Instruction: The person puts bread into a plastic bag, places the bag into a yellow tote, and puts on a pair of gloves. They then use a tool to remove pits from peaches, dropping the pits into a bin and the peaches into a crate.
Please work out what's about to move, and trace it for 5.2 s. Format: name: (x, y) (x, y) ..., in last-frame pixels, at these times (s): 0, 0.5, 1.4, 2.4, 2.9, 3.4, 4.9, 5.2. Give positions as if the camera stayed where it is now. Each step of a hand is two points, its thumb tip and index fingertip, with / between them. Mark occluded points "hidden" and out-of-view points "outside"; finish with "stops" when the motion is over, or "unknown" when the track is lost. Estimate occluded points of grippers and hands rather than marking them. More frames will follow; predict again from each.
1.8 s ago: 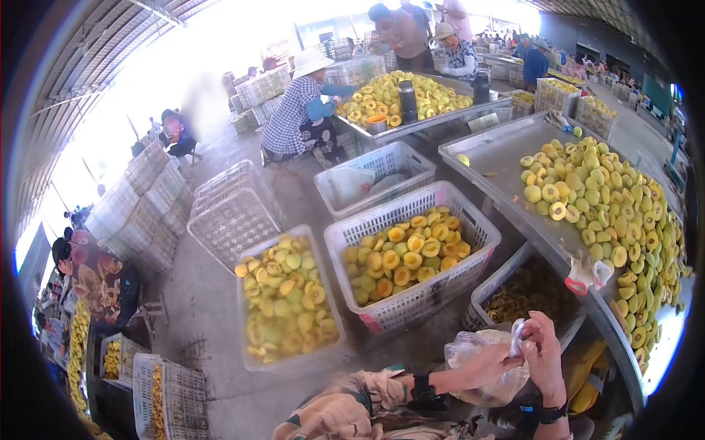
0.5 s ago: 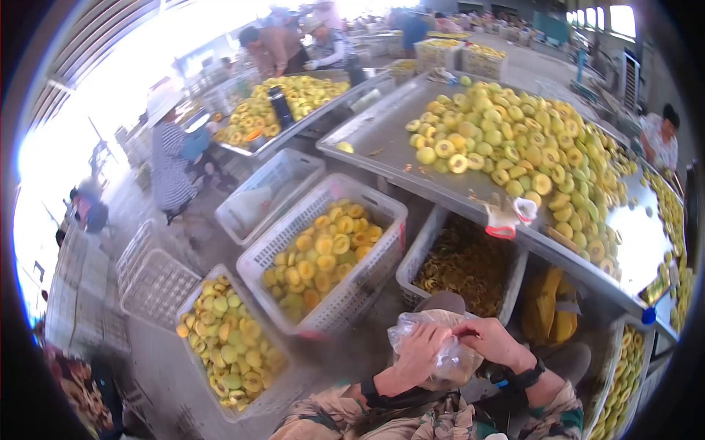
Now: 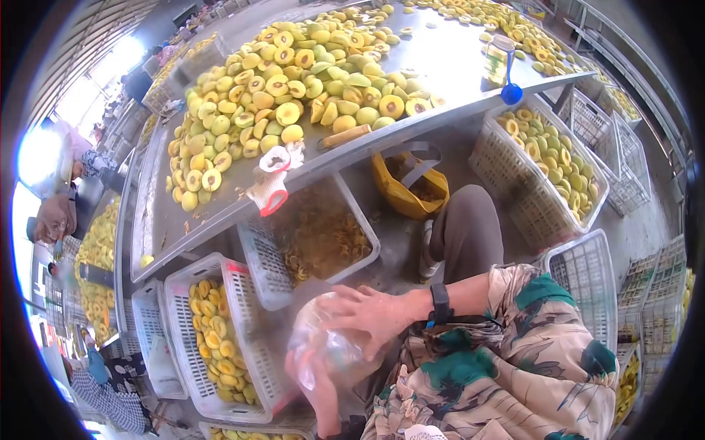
clear plastic bag of bread: (334, 341) (409, 208) (507, 183) (447, 166) (423, 185) hidden hidden hidden
yellow tote bag: (411, 183) (411, 183) (418, 189) (404, 175) (410, 181) (404, 179) (430, 175) (422, 192)
left hand: (313, 360)/(305, 353) (341, 198)/(343, 186) (415, 177)/(399, 165) (378, 191)/(374, 194) (380, 195)/(368, 176) (390, 187)/(378, 174) (428, 140)/(421, 138) (428, 150)/(422, 135)
right hand: (372, 349)/(327, 325) (450, 231)/(460, 153) (528, 194)/(518, 173) (459, 160)/(456, 159) (417, 184)/(420, 170) (385, 183)/(378, 181) (435, 192)/(441, 168) (440, 191)/(435, 194)

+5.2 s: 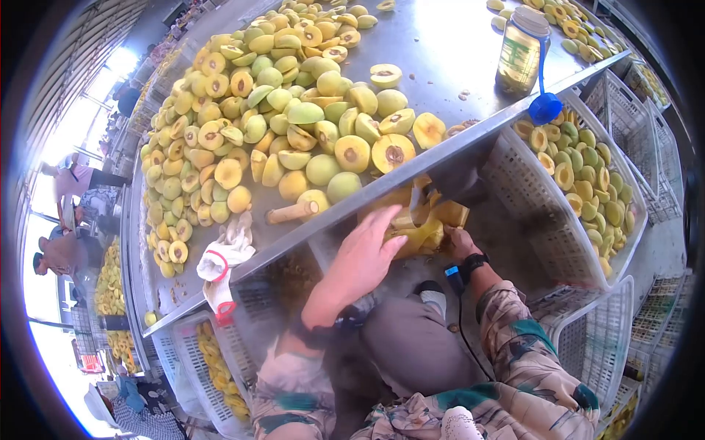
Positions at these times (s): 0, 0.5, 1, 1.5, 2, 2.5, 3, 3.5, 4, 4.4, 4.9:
yellow tote bag: (421, 223) (422, 217) (417, 213) (412, 208) (406, 202) stops
white glove with red cuff: (219, 297) (219, 297) (219, 297) (219, 297) (219, 297) (189, 313) (185, 375) (249, 390) (247, 368) (256, 358) (256, 346)
white glove with red cuff: (226, 255) (226, 255) (226, 255) (226, 255) (226, 255) (243, 250) stops
left hand: (401, 240)/(396, 206) (401, 198)/(394, 197) (403, 210)/(398, 210) (393, 227)/(392, 219) (229, 322)/(229, 314) (194, 325)/(194, 319) (170, 365)/(162, 359) (255, 389)/(249, 380) (274, 356)/(282, 353) (275, 351)/(279, 346) (278, 348)/(279, 337)
right hand: (442, 225)/(436, 226) (448, 191)/(446, 202) (441, 221)/(436, 221) (458, 193)/(450, 198) (250, 298)/(245, 292) (239, 265)/(237, 256) (174, 349)/(171, 339) (234, 373)/(236, 368) (251, 386)/(251, 385) (259, 379)/(258, 376) (271, 356)/(273, 352)

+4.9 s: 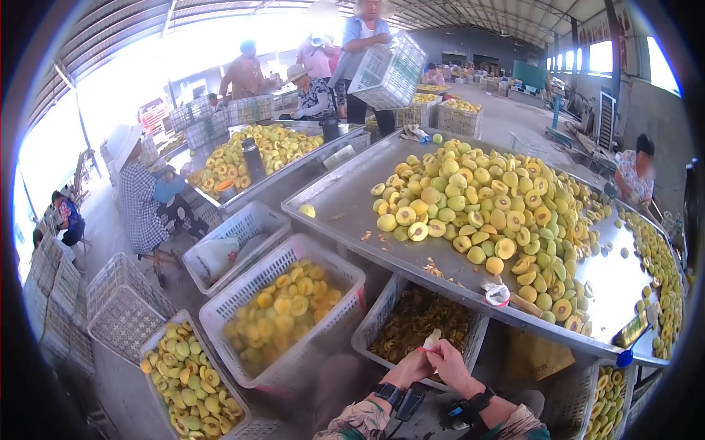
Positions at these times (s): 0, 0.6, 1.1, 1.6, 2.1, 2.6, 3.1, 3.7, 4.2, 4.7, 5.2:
white glove with red cuff: (432, 340) (431, 336) (418, 341) (422, 343) (417, 344) (416, 327) (425, 331) (411, 331) (410, 344) (416, 356) (460, 320)
white glove with red cuff: (496, 293) (496, 293) (496, 293) (496, 293) (496, 293) (496, 293) (496, 293) (496, 293) (496, 293) (496, 293) (505, 279)
left hand: (439, 355)/(446, 351) (432, 337)/(444, 340) (424, 332)/(431, 328) (425, 326)/(426, 320) (392, 320)/(429, 305) (409, 312)/(418, 298) (422, 306)/(410, 289) (423, 308)/(415, 301) (421, 331)/(417, 320) (439, 345)/(439, 340) (482, 298)/(479, 290)
right hand: (427, 355)/(430, 353) (428, 355)/(429, 353) (422, 365)/(423, 362) (424, 371)/(424, 369) (433, 365)/(434, 367) (432, 371)/(443, 353) (434, 368)/(436, 361) (426, 368)/(432, 356) (431, 369)/(431, 362) (447, 352)/(446, 348) (514, 279)/(514, 272)

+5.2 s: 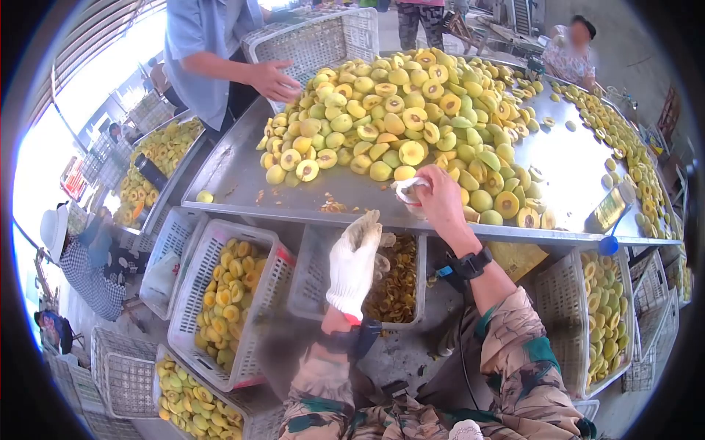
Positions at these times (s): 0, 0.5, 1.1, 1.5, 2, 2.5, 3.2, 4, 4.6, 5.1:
white glove with red cuff: (355, 264) (268, 224) (267, 167) (248, 172) (238, 182) (235, 181) (229, 428) (185, 354) (374, 272) (331, 296)
white glove with red cuff: (411, 191) (401, 128) (314, 134) (305, 132) (294, 111) (327, 92) (344, 125) (419, 208) (410, 237) (366, 262)
left hand: (374, 229)/(373, 218) (282, 189)/(282, 176) (271, 137)/(280, 135) (253, 142)/(263, 141) (245, 157)/(252, 157) (244, 157)/(254, 154) (218, 410)/(220, 412) (180, 327)/(174, 321) (418, 249)/(414, 235) (348, 258)/(351, 252)
right hand: (420, 189)/(418, 180) (403, 109)/(402, 104) (317, 129)/(314, 122) (307, 127)/(306, 121) (294, 108)/(299, 107) (327, 80)/(330, 82) (362, 87)/(347, 96) (435, 181)/(420, 177) (417, 234)/(415, 227) (394, 261)/(399, 256)

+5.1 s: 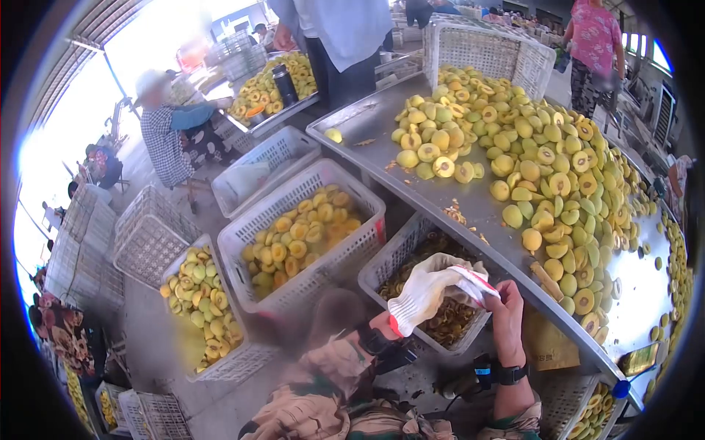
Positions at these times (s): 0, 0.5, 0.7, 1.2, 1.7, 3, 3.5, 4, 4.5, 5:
white glove with red cuff: (424, 295) (417, 308) (418, 312) (418, 333) (427, 319) (455, 341) (454, 347) (473, 316) (470, 307) (477, 337)
white glove with red cuff: (467, 283) (443, 297) (439, 284) (448, 291) (464, 298) (502, 289) (497, 299) (500, 309) stops
left hand: (460, 272)/(464, 268) (441, 288)/(439, 284) (446, 300)/(443, 291) (452, 328)/(449, 319) (458, 317)/(462, 304) (488, 332)/(489, 324) (481, 337)/(484, 330) (487, 320)/(507, 301) (488, 315)/(511, 300) (506, 350)/(519, 346)
right hand: (489, 296)/(495, 294) (454, 308)/(454, 307) (441, 308)/(436, 303) (453, 291)/(445, 283) (456, 306)/(461, 301) (506, 294)/(501, 286) (481, 290)/(480, 281) (472, 304)/(475, 300) (467, 308)/(474, 289) (478, 303)/(482, 292)

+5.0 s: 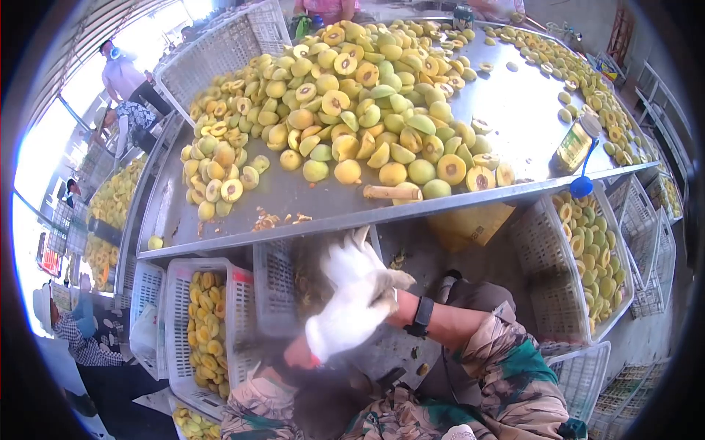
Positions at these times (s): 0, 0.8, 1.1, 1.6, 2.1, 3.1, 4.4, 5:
white glove with red cuff: (348, 317) (338, 320) (347, 334) (363, 346) (308, 349) (312, 336) (346, 345) (236, 180)
white glove with red cuff: (352, 264) (344, 250) (342, 251) (328, 285) (305, 297) (295, 295) (341, 269) (411, 200)
left hand: (390, 302)/(404, 283) (373, 299)/(366, 281) (379, 311)/(379, 294) (381, 325)/(377, 318) (313, 330)/(298, 317) (311, 312)/(311, 316) (388, 321)/(374, 322) (246, 175)/(249, 165)
right hand: (337, 278)/(332, 265) (325, 256)/(310, 220) (315, 247)/(298, 227) (294, 280)/(285, 282) (283, 271)/(267, 280) (274, 258)/(251, 252) (308, 286)/(291, 244) (381, 197)/(386, 185)

